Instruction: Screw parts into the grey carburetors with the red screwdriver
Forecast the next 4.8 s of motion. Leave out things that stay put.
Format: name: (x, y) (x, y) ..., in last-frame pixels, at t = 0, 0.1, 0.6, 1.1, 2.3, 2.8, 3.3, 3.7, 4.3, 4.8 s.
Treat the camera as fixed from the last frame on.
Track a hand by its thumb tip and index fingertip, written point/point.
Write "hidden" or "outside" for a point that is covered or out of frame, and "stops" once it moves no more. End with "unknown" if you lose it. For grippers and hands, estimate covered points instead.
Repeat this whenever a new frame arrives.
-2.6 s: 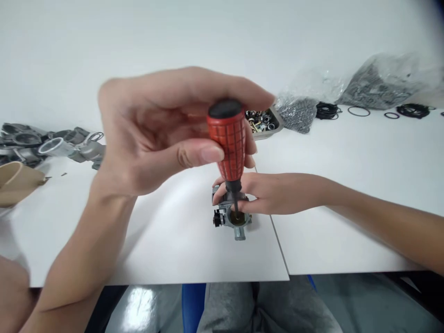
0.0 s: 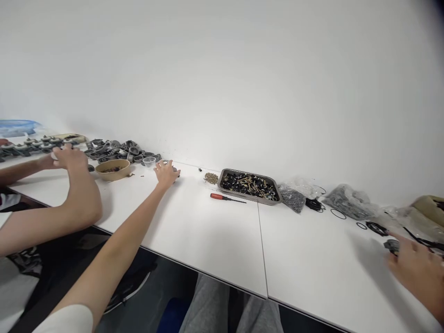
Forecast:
grey carburetor: (389, 257) (403, 259) (403, 259) (403, 259) (403, 259) (403, 259) (403, 259) hidden hidden hidden
grey carburetor: (167, 169) (170, 172) (216, 203) (250, 234) (234, 238) stops
brass shaft with black lever: hidden hidden hidden hidden hidden hidden hidden (241, 177) (236, 184) (229, 191)
left hand: (180, 171)/(174, 163) (179, 173)/(173, 166) (217, 191)/(216, 198) (242, 238)/(245, 245) (223, 198)/(222, 199) (222, 198)/(221, 199) (222, 198)/(221, 200) (222, 197)/(221, 199) (224, 190)/(225, 184) (225, 188)/(226, 185)

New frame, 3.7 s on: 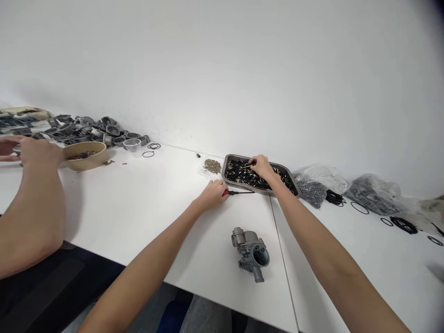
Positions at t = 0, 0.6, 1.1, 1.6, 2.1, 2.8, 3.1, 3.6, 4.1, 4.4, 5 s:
brass shaft with black lever: (250, 165) (248, 176) (240, 186) (234, 186) (234, 187) (236, 186) (226, 201) (223, 248) (222, 245) (225, 249) (241, 257)
left hand: (228, 192)/(227, 194) (233, 184)/(234, 176) (235, 183)/(235, 177) (236, 181)/(230, 174) (237, 181)/(234, 176) (241, 189)/(243, 183) (227, 203)/(228, 191) (220, 250)/(218, 238) (221, 248)/(215, 235) (227, 260)/(218, 244) (237, 260)/(236, 254)
right hand: (247, 164)/(249, 162) (249, 176)/(249, 172) (245, 193)/(241, 186) (234, 198)/(233, 186) (234, 195)/(235, 185) (240, 189)/(241, 182) (246, 216)/(237, 224) (243, 219)/(237, 233) (243, 220)/(237, 233) (243, 220)/(237, 232) (241, 223)/(235, 236)

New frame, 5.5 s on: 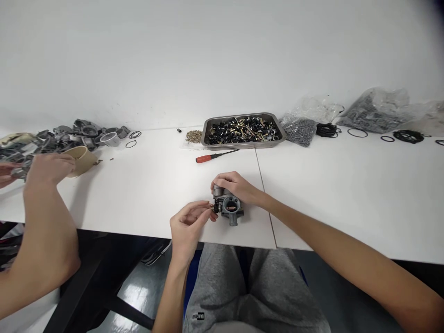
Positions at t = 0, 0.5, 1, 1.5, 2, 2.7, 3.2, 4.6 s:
red-handled screwdriver: (214, 156) (214, 156) (214, 156) (185, 132) (158, 143) (163, 144) stops
left hand: (212, 209)/(210, 205) (215, 213)/(215, 209) (210, 170)/(210, 159) (183, 141)/(183, 139) (151, 140)/(150, 148) (157, 140)/(155, 146) stops
right hand: (214, 181)/(214, 192) (215, 182)/(215, 192) (216, 184)/(219, 192) (221, 171)/(220, 185) (220, 173)/(220, 186) (220, 142)/(221, 147) (209, 133)/(211, 129) (232, 168)/(228, 169)

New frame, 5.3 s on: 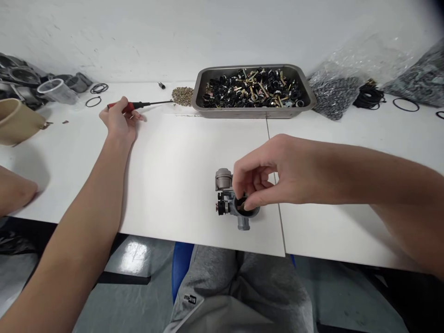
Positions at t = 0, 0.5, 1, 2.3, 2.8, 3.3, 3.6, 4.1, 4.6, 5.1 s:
red-handled screwdriver: (138, 105) (139, 106) (138, 105) (138, 105) (138, 106) (134, 102) (146, 85) (214, 122) stops
left hand: (127, 101)/(120, 105) (127, 101)/(121, 104) (127, 100)/(122, 104) (127, 101)/(121, 104) (127, 97)/(122, 106) (121, 95)/(117, 104) (131, 76)/(130, 88) (205, 108)/(203, 119) stops
right hand: (250, 208)/(239, 207) (237, 203)/(232, 189) (253, 203)/(260, 209) (240, 203)/(234, 185) (239, 199)/(237, 187) (250, 150)/(252, 151) (266, 135)/(265, 139) (256, 149)/(254, 139) (260, 142)/(259, 145) (261, 145)/(261, 149)

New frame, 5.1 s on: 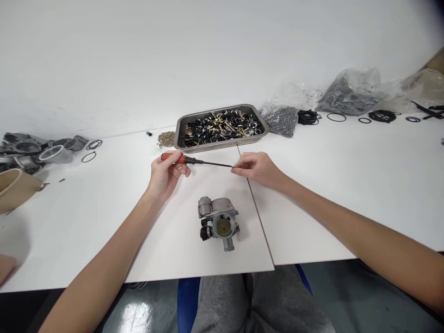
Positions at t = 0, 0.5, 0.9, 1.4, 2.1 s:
red-handled screwdriver: (190, 161) (191, 161) (186, 161) (178, 161) (186, 121)
tiny brass screw: (232, 166) (233, 172) (230, 175) (221, 178) (233, 162)
left hand: (182, 152)/(180, 159) (188, 152)/(182, 157) (181, 148)/(176, 159) (170, 142)/(166, 160) (187, 89)/(172, 124)
right hand: (233, 170)/(234, 173) (235, 174)/(238, 178) (233, 175)/(234, 182) (228, 183)/(225, 179) (225, 175)/(223, 162)

